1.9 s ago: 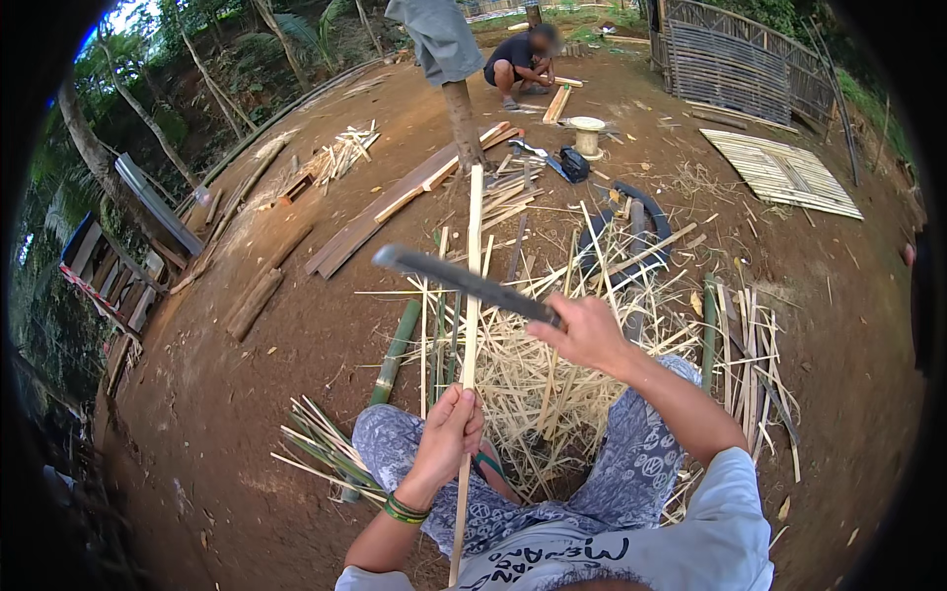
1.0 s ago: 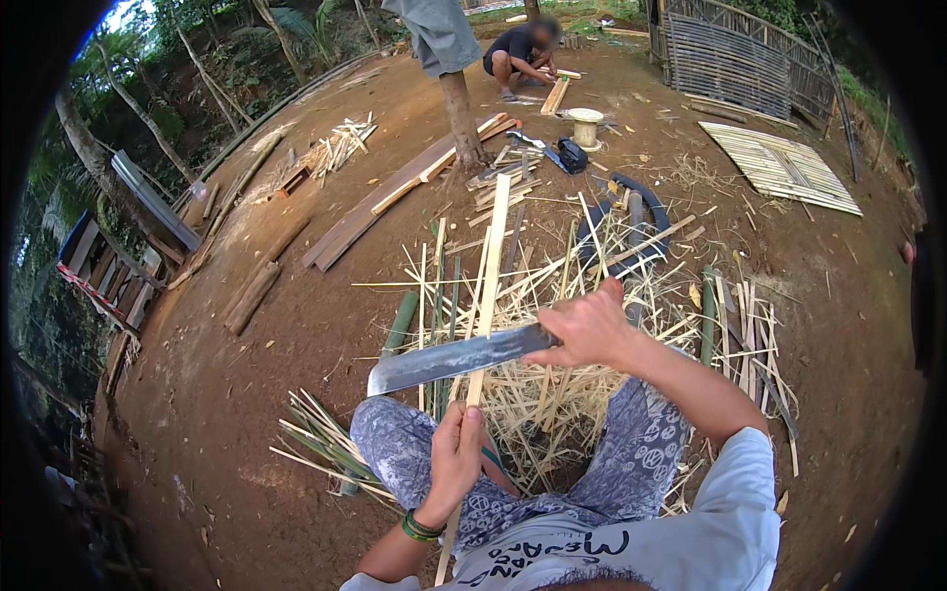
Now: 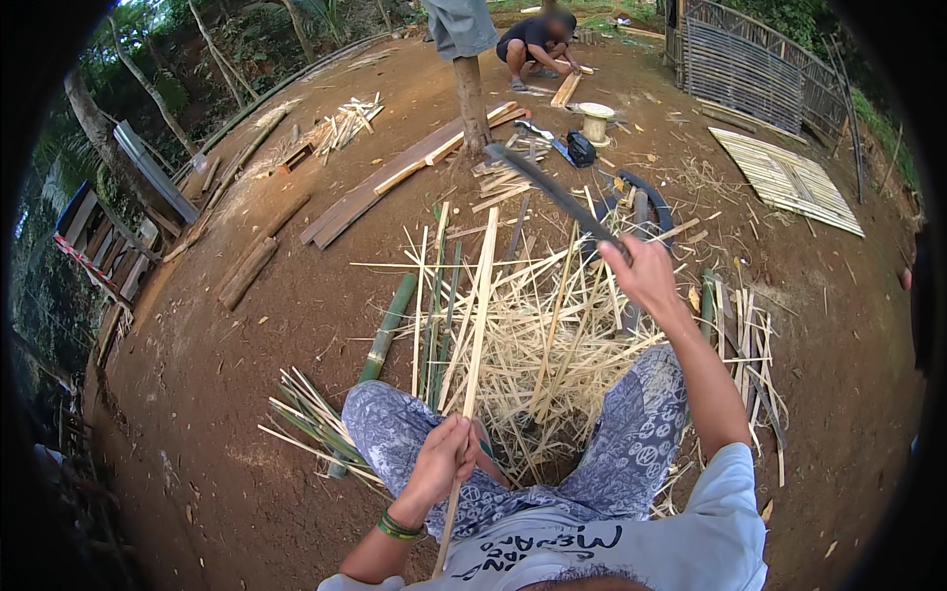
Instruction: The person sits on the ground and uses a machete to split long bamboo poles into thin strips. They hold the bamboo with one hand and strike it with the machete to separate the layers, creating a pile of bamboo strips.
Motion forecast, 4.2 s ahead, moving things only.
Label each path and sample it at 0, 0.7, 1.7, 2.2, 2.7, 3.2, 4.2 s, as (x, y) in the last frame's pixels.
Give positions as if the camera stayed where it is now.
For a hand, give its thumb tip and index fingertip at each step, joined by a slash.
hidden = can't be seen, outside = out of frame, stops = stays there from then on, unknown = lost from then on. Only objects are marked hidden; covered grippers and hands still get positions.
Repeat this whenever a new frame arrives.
machete with a reddish-brown handle: (574, 210) (594, 199) (474, 394) (527, 277) (590, 184) (568, 185) (518, 278)
long flat bamboo strip: (471, 396) (486, 391) (500, 358) (506, 373) (502, 393) (477, 365) (497, 381)
left hand: (463, 422)/(471, 443) (463, 423)/(478, 452) (490, 392)/(504, 422) (487, 400)/(494, 433) (480, 416)/(481, 447) (457, 392)/(473, 418) (497, 409)/(518, 399)
right hand: (600, 245)/(617, 263) (615, 234)/(628, 259) (510, 411)/(546, 380) (562, 306)/(593, 292) (605, 214)/(621, 242) (586, 227)/(587, 270) (552, 308)/(584, 300)

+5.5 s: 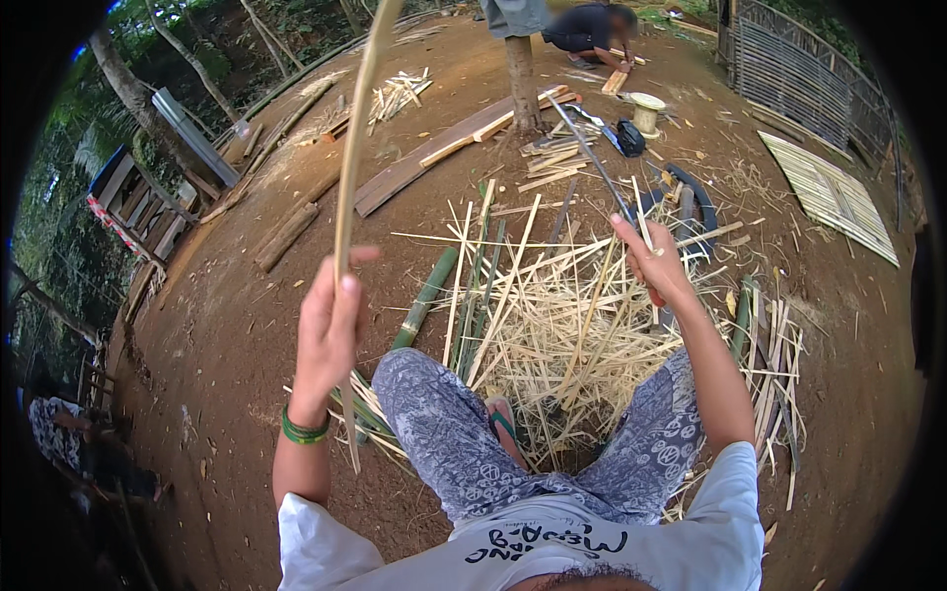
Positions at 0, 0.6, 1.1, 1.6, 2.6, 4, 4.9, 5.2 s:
machete with a reddish-brown handle: (610, 183) (505, 204) (559, 188) (535, 221) (534, 159) (468, 233) (481, 325) (489, 293)
long flat bamboo strip: (343, 222) (293, 236) (419, 294) (458, 320) (501, 285) (479, 244) (495, 237) (481, 254)
left hand: (350, 273)/(374, 254) (305, 215)/(332, 182) (442, 280)/(449, 256) (467, 313)/(466, 290) (495, 394)/(499, 357) (412, 331)/(481, 306) (473, 376)/(477, 338) (473, 395)/(474, 355)
right hand: (615, 218)/(625, 243) (493, 237)/(478, 252) (524, 205)/(524, 218) (497, 255)/(508, 260) (506, 195)/(508, 201) (514, 273)/(550, 267) (522, 328)/(558, 303) (529, 308)/(562, 286)

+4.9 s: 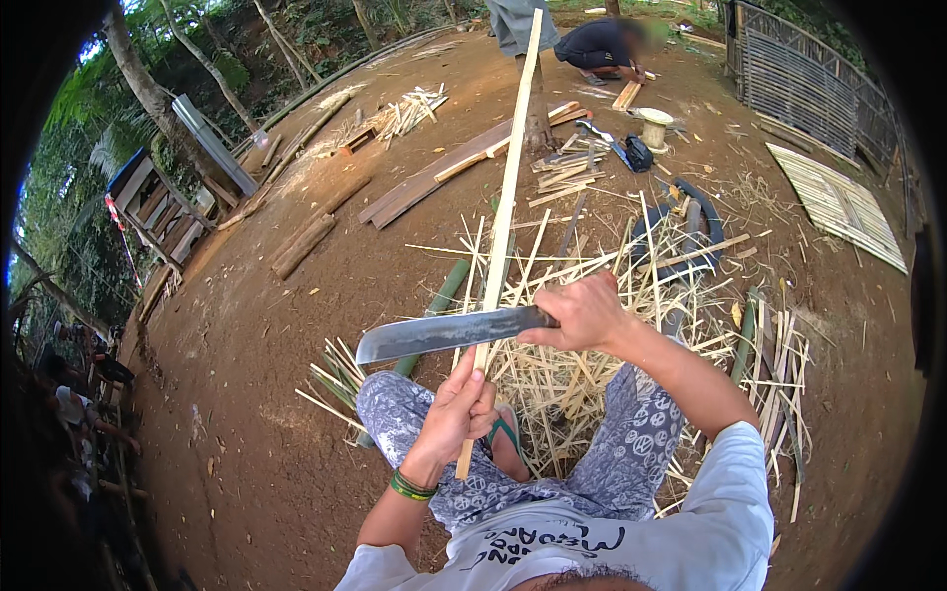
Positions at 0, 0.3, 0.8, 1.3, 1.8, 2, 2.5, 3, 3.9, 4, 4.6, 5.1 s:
machete with a reddish-brown handle: (485, 325) (495, 296) (589, 193) (647, 177) (512, 339) (542, 251) (529, 300) (625, 214) (588, 217) (585, 217) (590, 195) (514, 284)
long flat bamboo strip: (500, 244) (487, 259) (528, 313) (481, 323) (499, 290) (521, 306) (528, 322) (526, 383) (520, 340) (524, 342) (543, 321) (528, 300)
left hand: (476, 370)/(482, 337) (475, 388)/(478, 353) (478, 441)/(487, 407) (445, 469)/(445, 437) (481, 404)/(483, 373) (489, 428)/(490, 396) (479, 452)/(483, 421) (480, 483)/(488, 455) (471, 464)/(477, 437) (475, 459)/(478, 430) (489, 446)/(488, 433) (499, 376)/(510, 347)
right hand: (523, 328)/(558, 307) (530, 310)/(563, 291) (606, 220)/(625, 233) (666, 207)/(678, 232) (541, 351)/(573, 333) (565, 277)/(590, 287) (567, 300)/(594, 289) (631, 229)/(654, 252) (608, 241)/(621, 262) (592, 248)/(605, 269) (560, 238)/(570, 249) (544, 316)/(573, 313)

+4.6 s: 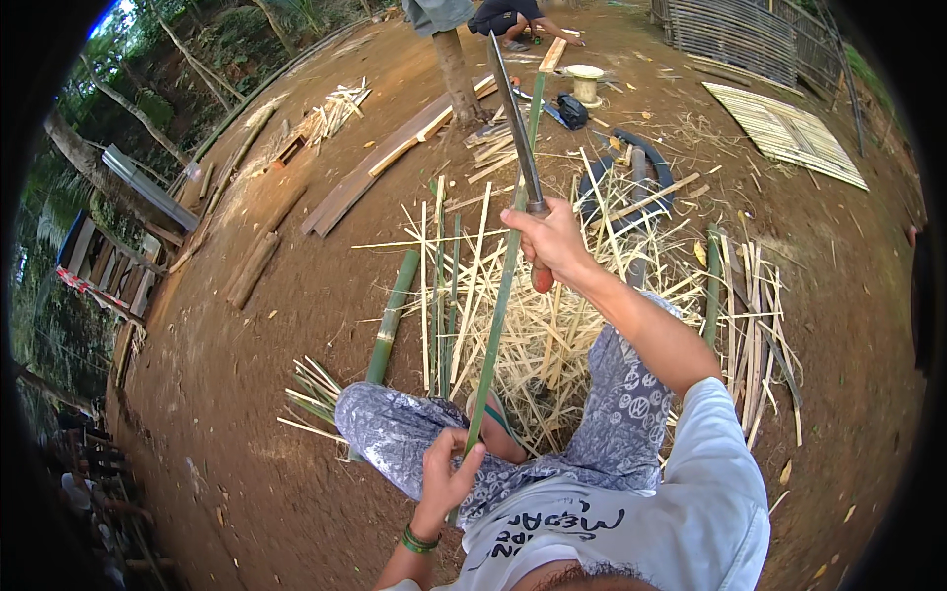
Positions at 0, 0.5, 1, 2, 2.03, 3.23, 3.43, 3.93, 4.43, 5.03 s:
machete with a reddish-brown handle: (527, 163) (464, 272) (482, 287) (480, 305) (482, 306) (515, 238) (516, 237) (499, 299) (633, 142) (606, 160)
long flat bamboo strip: (502, 303) (482, 285) (484, 310) (470, 329) (472, 330) (481, 348) (480, 350) (476, 352) (484, 369) (440, 367)
left hand: (476, 441)/(472, 428) (469, 370)/(474, 337) (464, 397)/(476, 368) (458, 413)/(469, 386) (458, 416)/(469, 388) (454, 431)/(473, 408) (454, 431)/(473, 409) (457, 436)/(475, 416) (443, 476)/(464, 456) (431, 433)/(427, 404)
right hand: (503, 213)/(516, 223) (501, 299)/(532, 288) (519, 284)/(547, 265) (514, 285)/(544, 278) (516, 271)/(545, 270) (538, 263)/(562, 265) (537, 268)/(564, 262) (532, 276)/(562, 269) (631, 154)/(649, 178) (611, 173)/(621, 210)

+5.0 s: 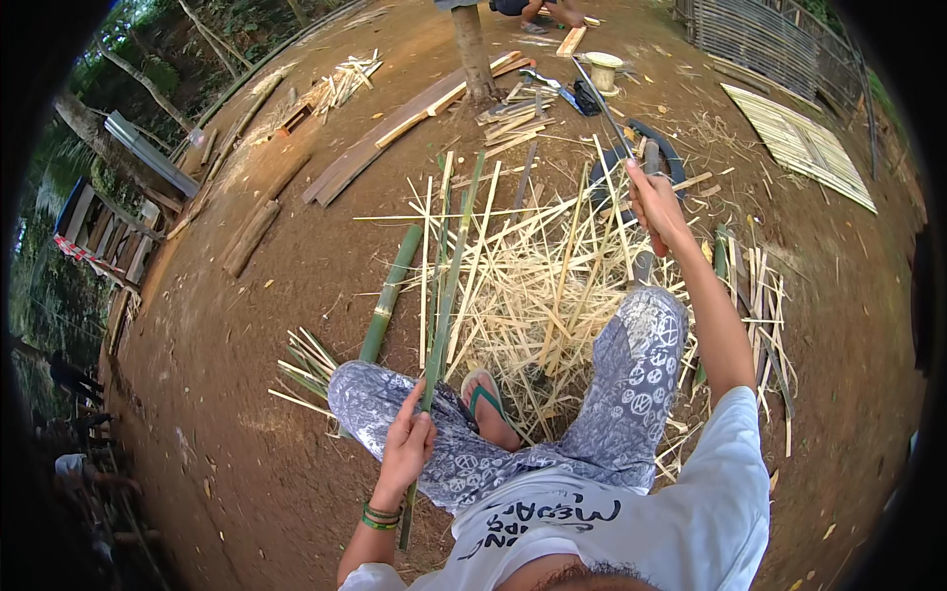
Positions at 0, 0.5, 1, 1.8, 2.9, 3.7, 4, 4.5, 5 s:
machete with a reddish-brown handle: (624, 148) (563, 151) (477, 300) (509, 241) (526, 236) (538, 153) (468, 252) (459, 305) (514, 198)
long flat bamboo strip: (438, 349) (449, 293) (448, 264) (474, 283) (478, 305) (456, 292) (459, 261) (466, 256) (463, 291)
left hand: (426, 417)/(423, 386) (426, 378)/(434, 355) (436, 359)/(455, 353) (443, 396)/(463, 399) (442, 424)/(458, 425) (435, 374)/(453, 354) (444, 340)/(460, 313) (449, 346)/(467, 318) (441, 382)/(458, 357)
right hand: (629, 162)/(636, 200) (581, 193)/(598, 221) (508, 322)/(546, 299) (543, 261)/(578, 240) (563, 239)/(596, 229) (571, 190)/(587, 228) (507, 285)/(538, 288) (498, 308)/(536, 286) (550, 230)/(580, 234)

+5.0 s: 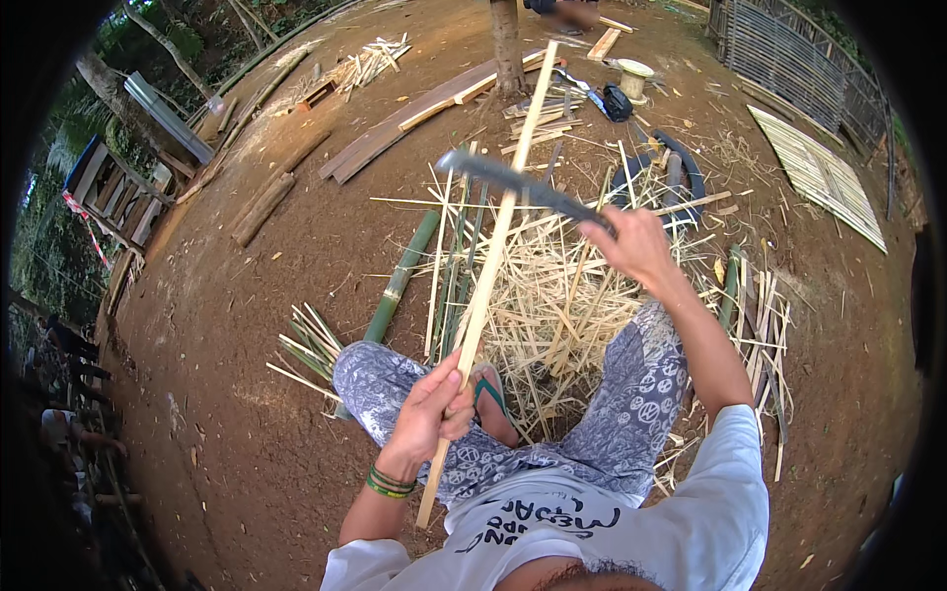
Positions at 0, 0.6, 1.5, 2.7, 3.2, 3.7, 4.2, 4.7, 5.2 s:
machete with a reddish-brown handle: (545, 195) (569, 168) (525, 223) (596, 69) (433, 145) (453, 162) (550, 48) (422, 305) (435, 314)
long flat bamboo strip: (487, 282) (484, 285) (500, 275) (523, 208) (409, 291) (379, 326) (353, 382) (412, 303) (430, 293)
left hand: (456, 373)/(475, 348) (439, 385)/(462, 366) (471, 382)/(481, 349) (514, 305)/(509, 280) (421, 383)/(422, 364) (387, 406)/(399, 386) (365, 458)/(386, 445) (415, 396)/(424, 369) (429, 385)/(440, 364)
right hand: (578, 231)/(605, 239) (598, 209)/(610, 239) (561, 256)/(590, 256) (535, 120)/(537, 122) (417, 208)/(421, 209) (430, 210)/(432, 208) (565, 90)/(579, 89) (466, 316)/(484, 304) (492, 314)/(498, 304)

